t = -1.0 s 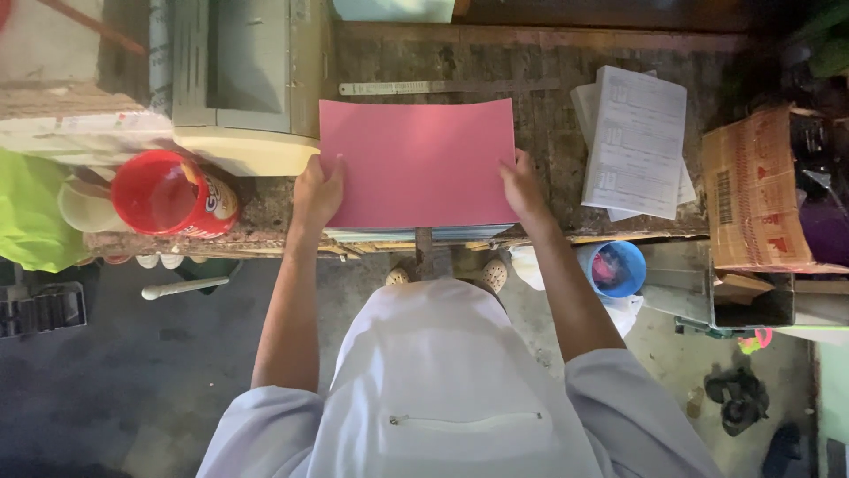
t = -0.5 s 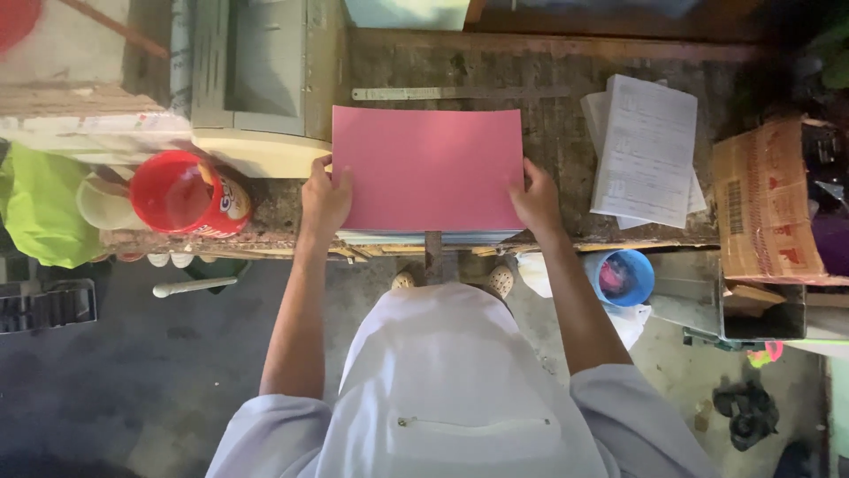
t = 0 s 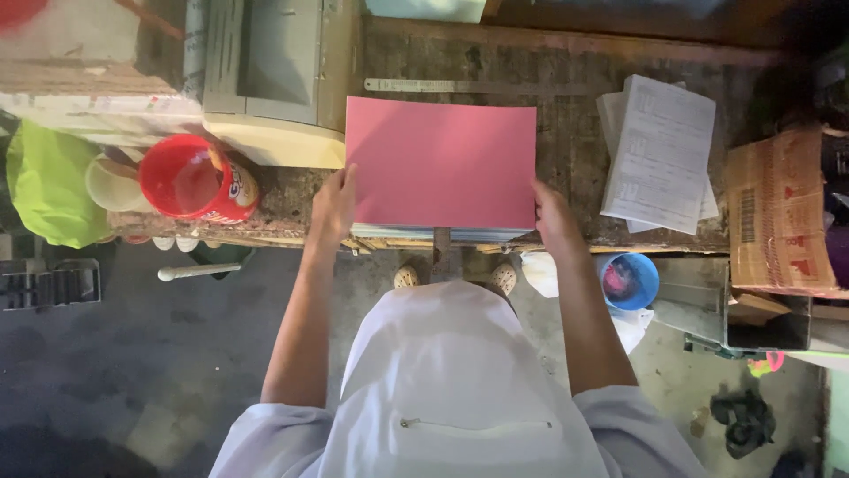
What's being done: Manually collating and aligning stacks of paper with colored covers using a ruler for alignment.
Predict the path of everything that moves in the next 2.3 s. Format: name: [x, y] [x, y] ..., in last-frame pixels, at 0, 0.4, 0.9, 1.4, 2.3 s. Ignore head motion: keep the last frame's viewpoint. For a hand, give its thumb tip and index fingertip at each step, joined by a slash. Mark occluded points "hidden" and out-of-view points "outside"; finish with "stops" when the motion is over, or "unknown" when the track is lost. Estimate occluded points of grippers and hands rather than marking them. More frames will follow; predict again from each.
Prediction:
left hand: [355, 167]/[355, 178] [357, 131]/[354, 152] [358, 104]/[358, 134] [347, 99]/[343, 113] [357, 181]/[338, 150]
right hand: [527, 173]/[524, 180] [541, 118]/[550, 132] [512, 90]/[521, 109] [529, 99]/[538, 115] [521, 173]/[546, 151]

